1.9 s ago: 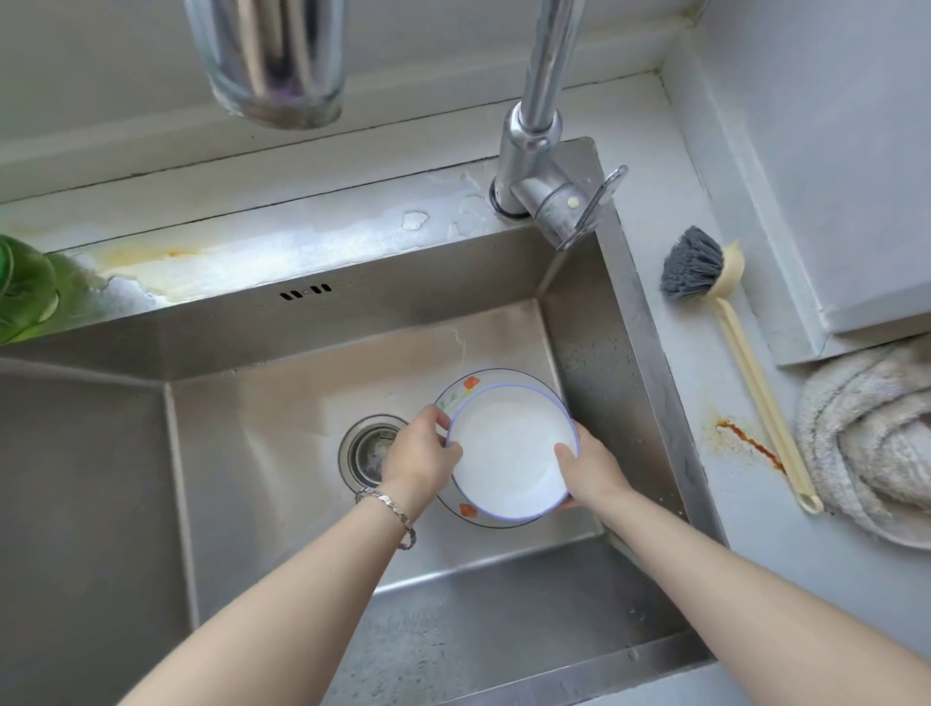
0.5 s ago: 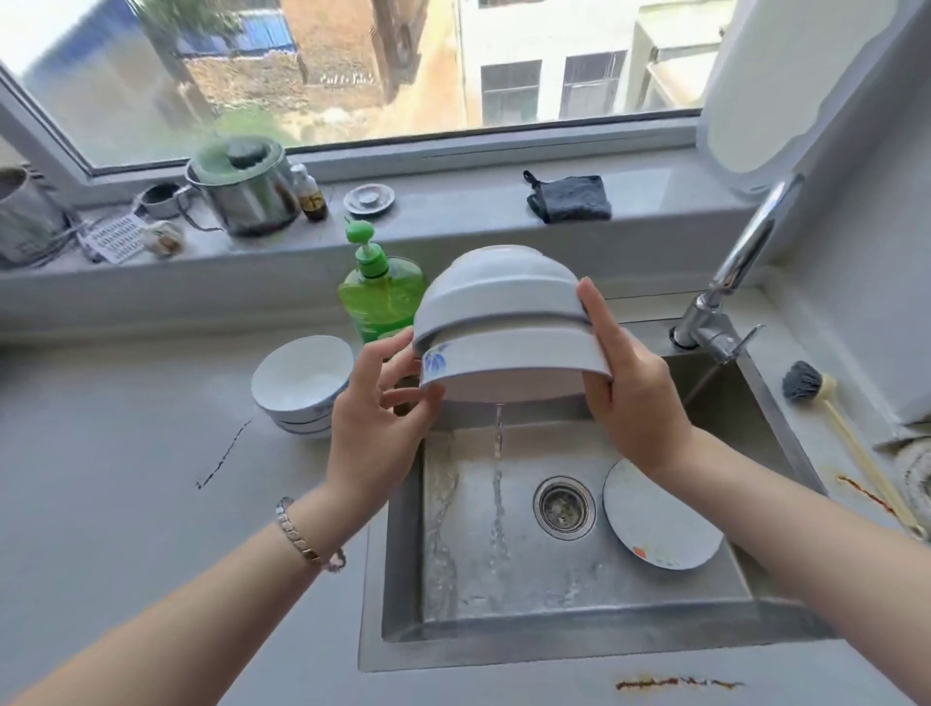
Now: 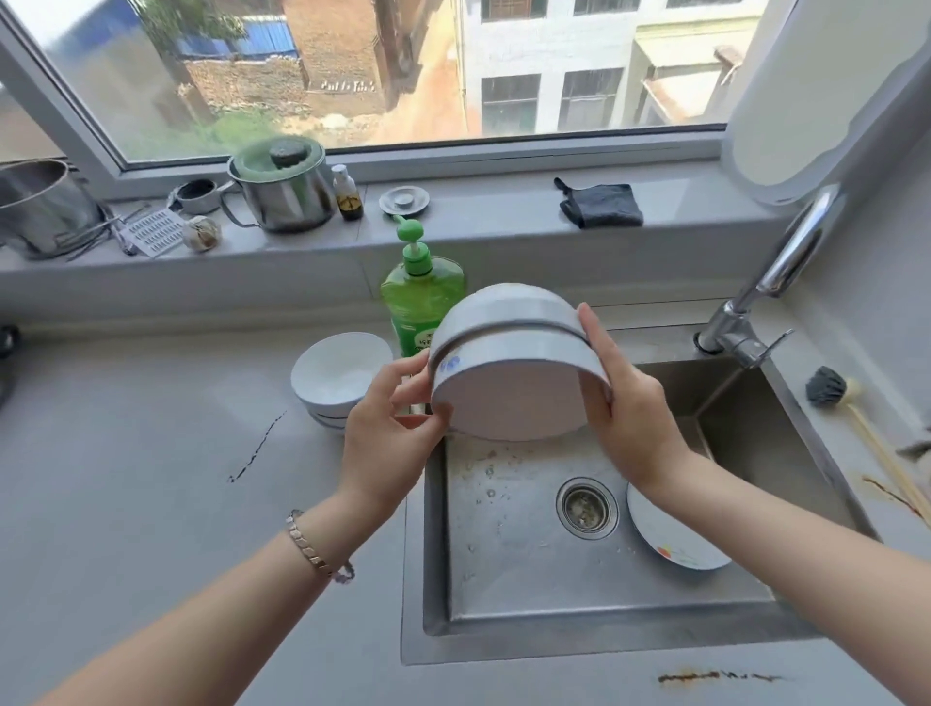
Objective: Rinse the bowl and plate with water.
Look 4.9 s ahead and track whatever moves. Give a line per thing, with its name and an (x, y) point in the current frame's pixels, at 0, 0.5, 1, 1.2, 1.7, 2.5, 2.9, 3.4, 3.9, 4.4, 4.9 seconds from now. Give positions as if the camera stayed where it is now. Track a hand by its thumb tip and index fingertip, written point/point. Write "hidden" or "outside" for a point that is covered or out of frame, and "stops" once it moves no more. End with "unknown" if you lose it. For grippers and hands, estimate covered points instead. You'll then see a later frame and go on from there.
stack of blue-rimmed white bowls: (516, 364) (382, 516) (347, 484) (334, 486) stops
stack of floral plates: (679, 527) (679, 527) (679, 527) (679, 527) (679, 527) (688, 487) (708, 479) (630, 463) (619, 388) (631, 388) (470, 615)
left hand: (453, 399)/(435, 360) (311, 512)/(322, 489) (300, 484)/(293, 454) (434, 498)/(445, 490) (617, 519)/(631, 520) (611, 514)/(625, 510) (639, 466)/(650, 470) (546, 455)/(551, 459) (526, 370)/(541, 370) (525, 377)/(532, 385) (375, 628)/(369, 635)
right hand: (581, 359)/(590, 293) (426, 508)/(398, 488) (375, 479)/(386, 474) (495, 521)/(496, 524) (742, 547)/(744, 546) (735, 494)/(745, 496) (776, 476)/(763, 468) (711, 470)/(700, 434) (703, 420)/(702, 378) (733, 406)/(710, 370) (551, 587)/(524, 580)

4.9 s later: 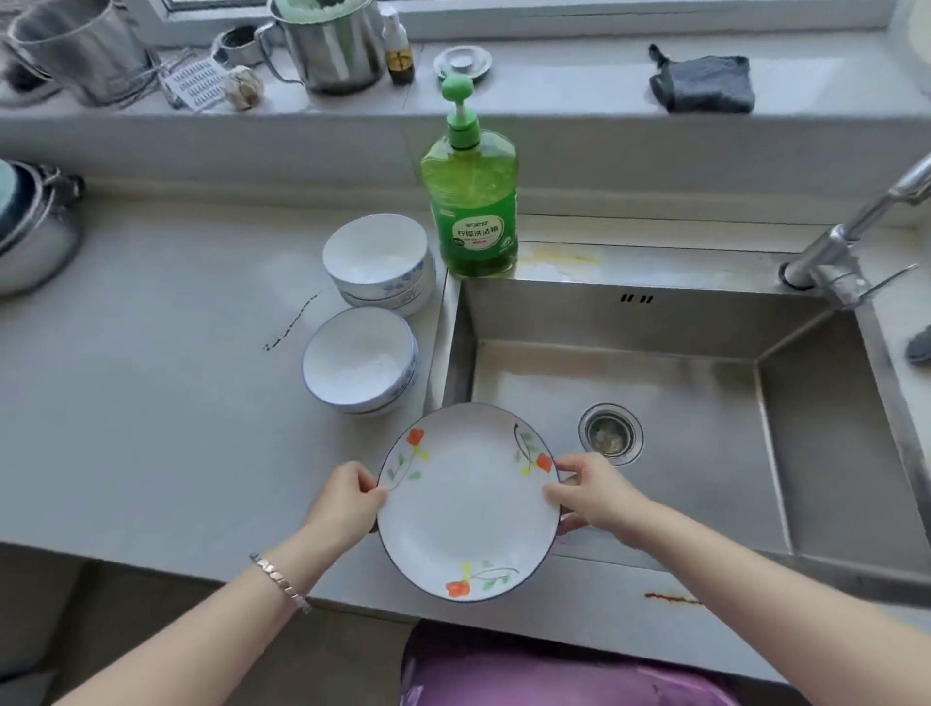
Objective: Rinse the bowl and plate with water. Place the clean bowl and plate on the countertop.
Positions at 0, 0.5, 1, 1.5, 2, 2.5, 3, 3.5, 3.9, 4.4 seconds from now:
stack of floral plates: (468, 502) (378, 508) (345, 494) stops
long-handled dish brush: (919, 346) (919, 346) (919, 346) outside outside (766, 290) (681, 219) (718, 138) (750, 54) (748, 50)
green dish soap bottle: (471, 197) (471, 197) (471, 197) (471, 197) (471, 197) (471, 197) (476, 207) (520, 89) outside outside
left hand: (379, 496)/(371, 500) (271, 490)/(271, 497) (487, 454)/(492, 454) (713, 392)/(729, 397) (667, 391)/(678, 394) (484, 216)/(487, 198) (483, 92)/(459, 107) outside outside outside
right hand: (551, 492)/(526, 482) (423, 506)/(412, 501) (589, 495)/(586, 489) outside outside (723, 288)/(734, 304) (665, 197)/(663, 209) (704, 109)/(704, 116) (743, 16)/(747, 21) (738, 17)/(742, 25)

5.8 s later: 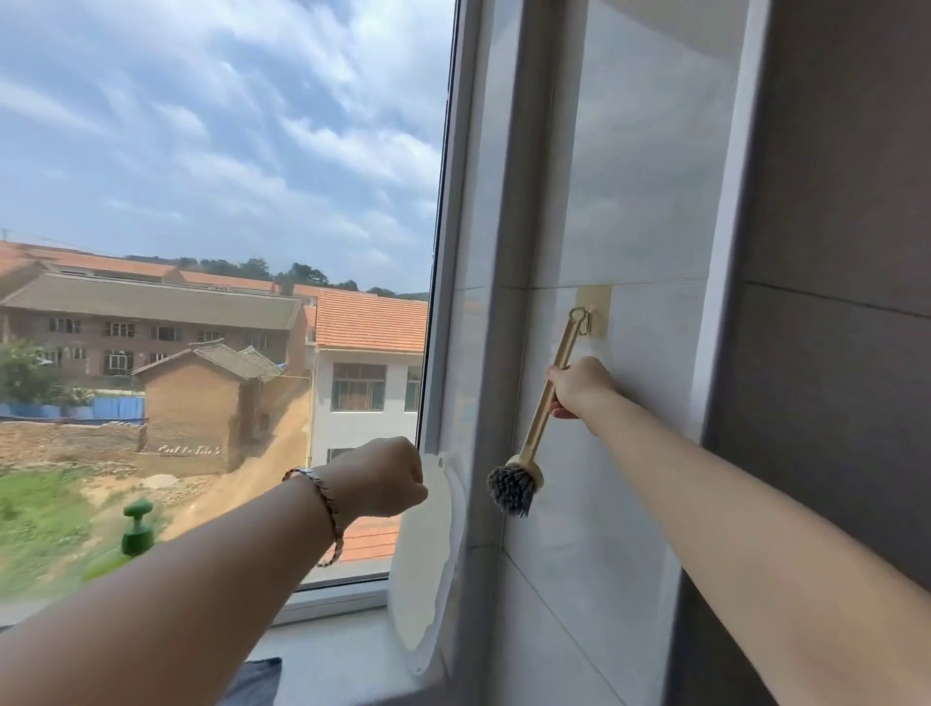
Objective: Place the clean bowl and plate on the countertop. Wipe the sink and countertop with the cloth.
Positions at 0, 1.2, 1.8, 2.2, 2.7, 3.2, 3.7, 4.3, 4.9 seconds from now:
left hand: (418, 486)/(412, 492) outside outside outside outside outside outside outside outside
right hand: (546, 368)/(547, 387) outside outside outside outside outside outside outside outside

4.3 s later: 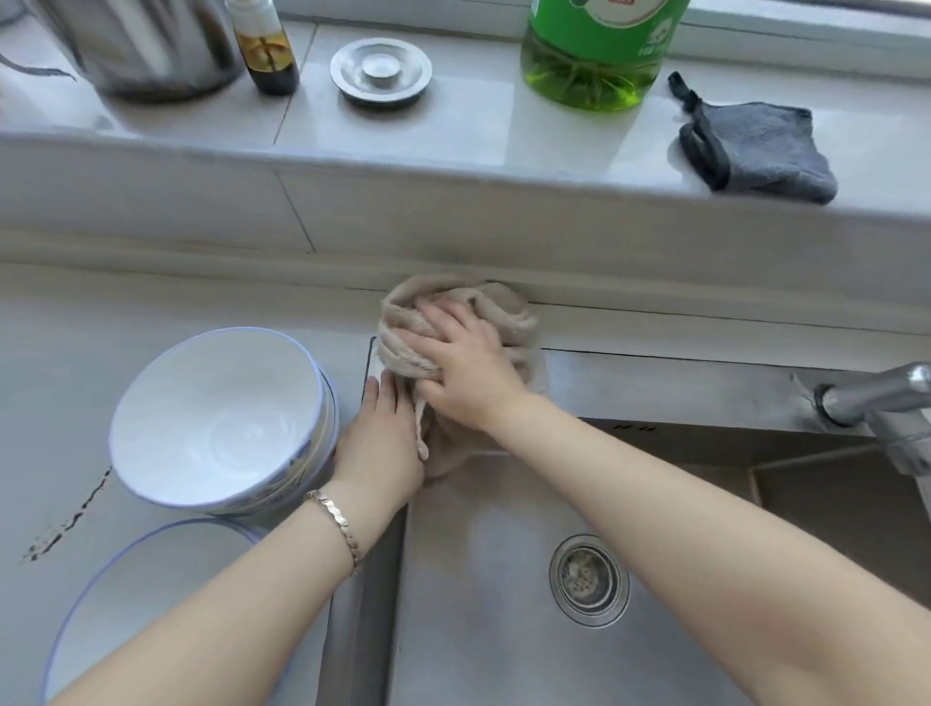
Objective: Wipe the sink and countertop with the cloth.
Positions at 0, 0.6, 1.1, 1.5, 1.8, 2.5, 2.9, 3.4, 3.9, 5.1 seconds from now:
beige cloth towel: (458, 357) (745, 394) (802, 452) (820, 435) (813, 473) outside outside outside outside outside
left hand: (407, 430)/(402, 363) (541, 434)/(557, 373) (628, 438)/(659, 395) (627, 447)/(658, 391) (664, 451)/(660, 390) (789, 485)/(746, 427) (789, 480)/(767, 416) (772, 484)/(751, 419) outside/(766, 636) outside
right hand: (415, 372)/(395, 332) (700, 372)/(702, 333) (784, 477)/(762, 446) (773, 414)/(778, 374) (773, 491)/(762, 449) outside/(905, 344) outside/(879, 442) outside/(918, 490) outside outside

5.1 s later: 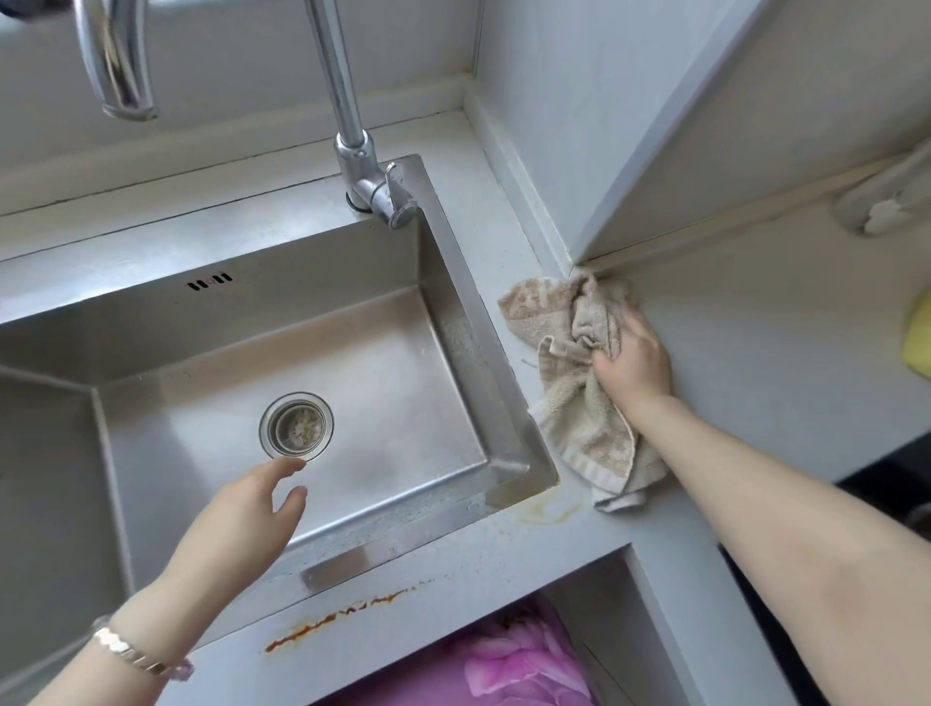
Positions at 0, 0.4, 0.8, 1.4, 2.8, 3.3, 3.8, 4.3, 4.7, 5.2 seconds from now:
beige cloth towel: (585, 381) (502, 528) (309, 621) (352, 613) outside (86, 701) (208, 684) outside outside outside
left hand: (297, 480)/(304, 456) (160, 553)/(178, 522) (64, 613)/(100, 569) outside/(59, 680) outside outside/(12, 644) outside/(15, 653) outside outside outside
right hand: (600, 349)/(605, 308) (496, 498)/(538, 464) (298, 557)/(328, 537) (258, 636)/(342, 575) outside outside/(206, 606) outside/(227, 623) outside outside outside

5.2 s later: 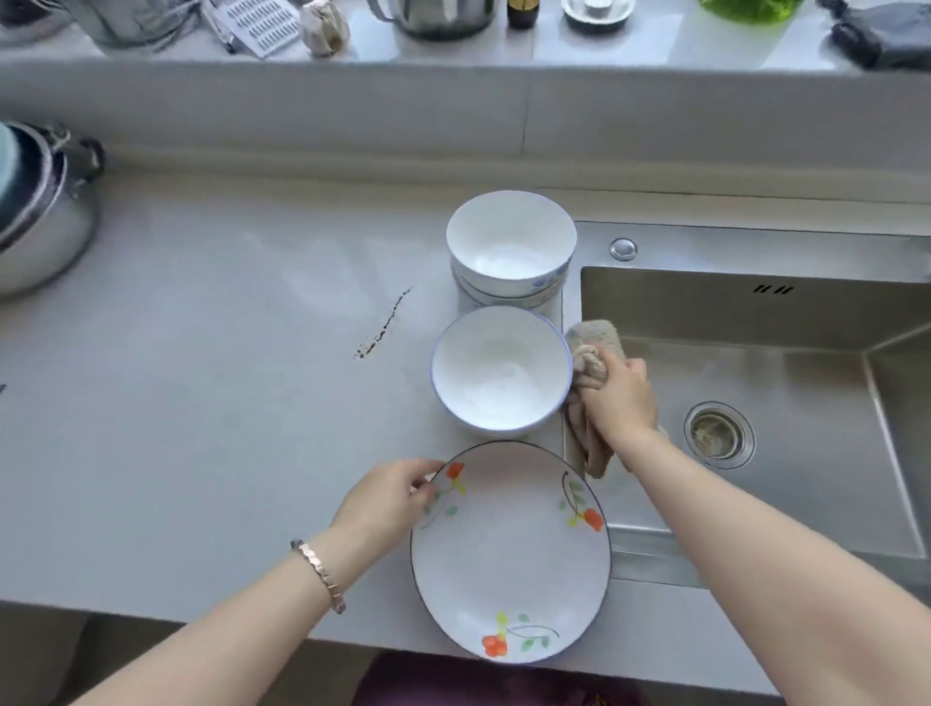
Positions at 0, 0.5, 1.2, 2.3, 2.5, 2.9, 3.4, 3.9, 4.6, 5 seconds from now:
stack of floral plates: (511, 552) (548, 542) (548, 542) (548, 542) (548, 542) (548, 542) (548, 542) (548, 542) (548, 542) hidden
beige cloth towel: (596, 390) (353, 296) (409, 295) (342, 264) (394, 232) (400, 224) (426, 278) (337, 392) outside outside
left hand: (436, 472)/(456, 463) (223, 409)/(222, 372) (273, 379)/(281, 326) (287, 354)/(274, 299) (286, 354)/(272, 299) (287, 353)/(272, 297) (286, 353)/(274, 298) (264, 328)/(272, 313) outside outside
right hand: (584, 376)/(587, 345) (317, 322)/(355, 251) (364, 272)/(416, 256) (308, 276)/(312, 231) (364, 235)/(379, 199) (371, 221)/(384, 189) (413, 272)/(440, 237) (337, 369)/(350, 341) outside unknown

